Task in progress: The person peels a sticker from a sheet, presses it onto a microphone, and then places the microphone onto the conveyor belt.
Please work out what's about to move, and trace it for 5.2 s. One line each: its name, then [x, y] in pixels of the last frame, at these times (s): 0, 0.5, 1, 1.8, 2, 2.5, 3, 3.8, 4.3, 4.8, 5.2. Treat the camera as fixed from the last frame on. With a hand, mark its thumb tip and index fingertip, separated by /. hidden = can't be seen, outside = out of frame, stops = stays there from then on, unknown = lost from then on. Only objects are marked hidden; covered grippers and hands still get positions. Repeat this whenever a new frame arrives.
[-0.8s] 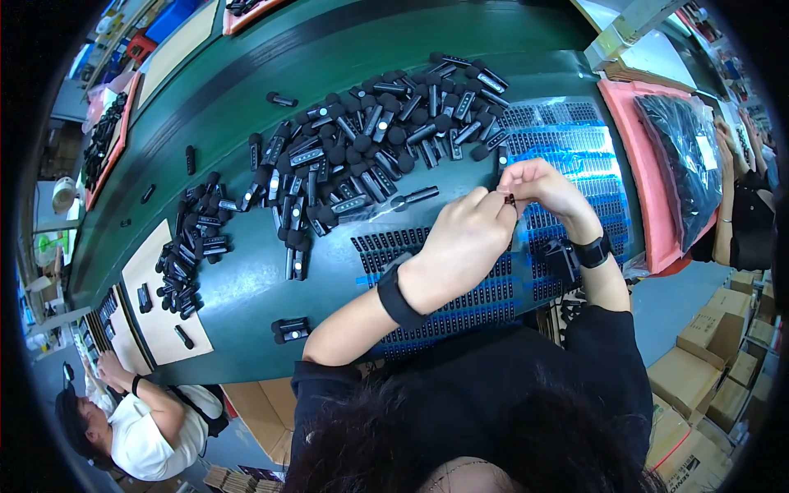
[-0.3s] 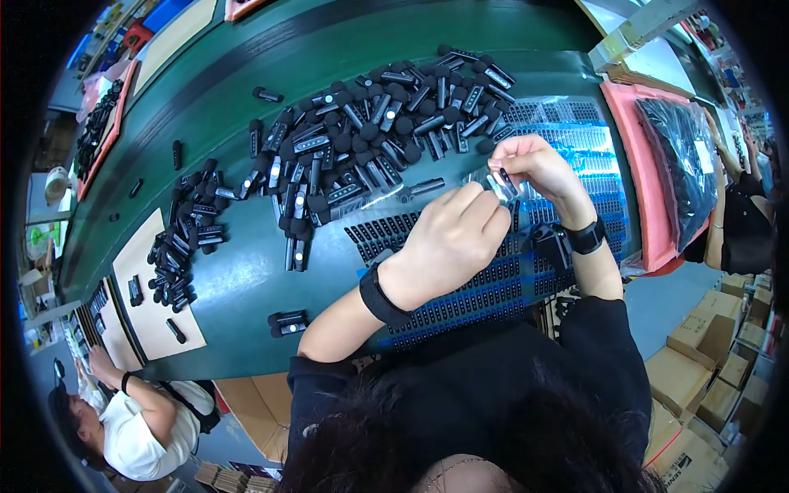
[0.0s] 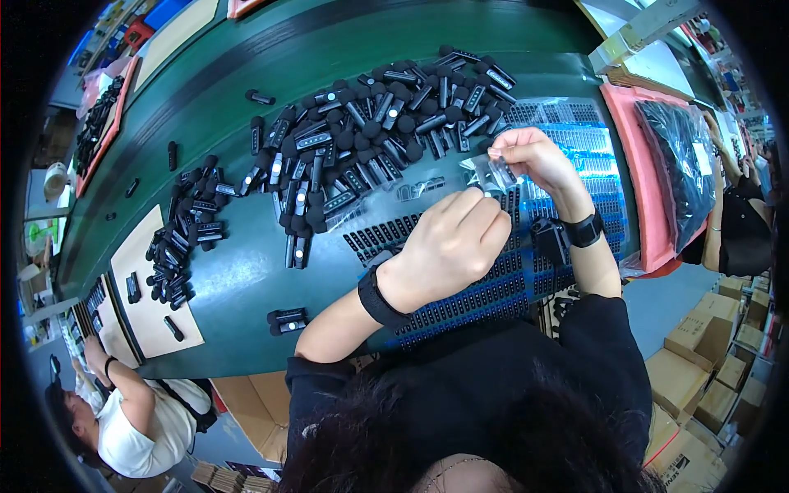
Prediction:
black clip-on microphone with foam tip: hidden hidden [426, 130] [294, 133] [303, 125] [326, 142] [323, 150] [331, 149] [285, 137] [307, 131] [300, 140]
bunch of thin black stickers: [487, 162] [436, 116] [383, 160] [360, 177] [365, 192] [363, 180] [359, 173] [383, 168] [368, 169] hidden hidden
left hand: [486, 240]/[499, 224] [426, 164]/[416, 132] [362, 147]/[344, 108] [327, 163]/[318, 129] [334, 173]/[329, 151] [343, 156]/[336, 160] [344, 139]/[336, 150] [368, 140]/[356, 143] [355, 133]/[334, 95] [354, 147]/[363, 119] [360, 135]/[357, 117]
right hand: [495, 150]/[494, 157] [492, 129]/[492, 125] [447, 128]/[439, 111] [410, 127]/[394, 77] [407, 133]/[405, 88] [415, 163]/[419, 124] [410, 166]/[416, 125] [418, 160]/[421, 125] [415, 131]/[419, 90] [418, 136]/[417, 85] [387, 130]/[378, 98]

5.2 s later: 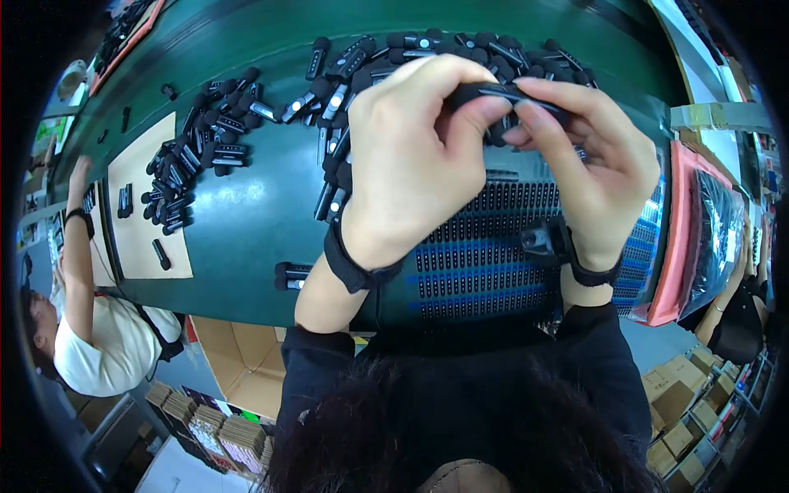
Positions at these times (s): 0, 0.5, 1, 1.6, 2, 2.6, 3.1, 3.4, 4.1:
black clip-on microphone with foam tip: [512, 100] [475, 14] [439, 17] stops
black clip-on microphone with foam tip: hidden hidden [484, 73] [509, 51] [495, 55] [481, 104] [487, 120] [496, 120] [501, 106]
left hand: [482, 105]/[484, 83] [413, 65]/[408, 35] [347, 62]/[338, 34] [366, 92]/[363, 50] [387, 98]/[391, 57] [473, 142]/[429, 36] [482, 139]/[442, 39] [493, 139]/[458, 54] [481, 110]/[491, 91]
right hand: [526, 117]/[530, 77] [497, 8]/[480, 1] [480, 71]/[467, 55] [485, 71]/[487, 57] [496, 61]/[490, 29] [499, 133]/[512, 82] [511, 147]/[527, 106] [517, 144]/[532, 104] [511, 129]/[511, 82]

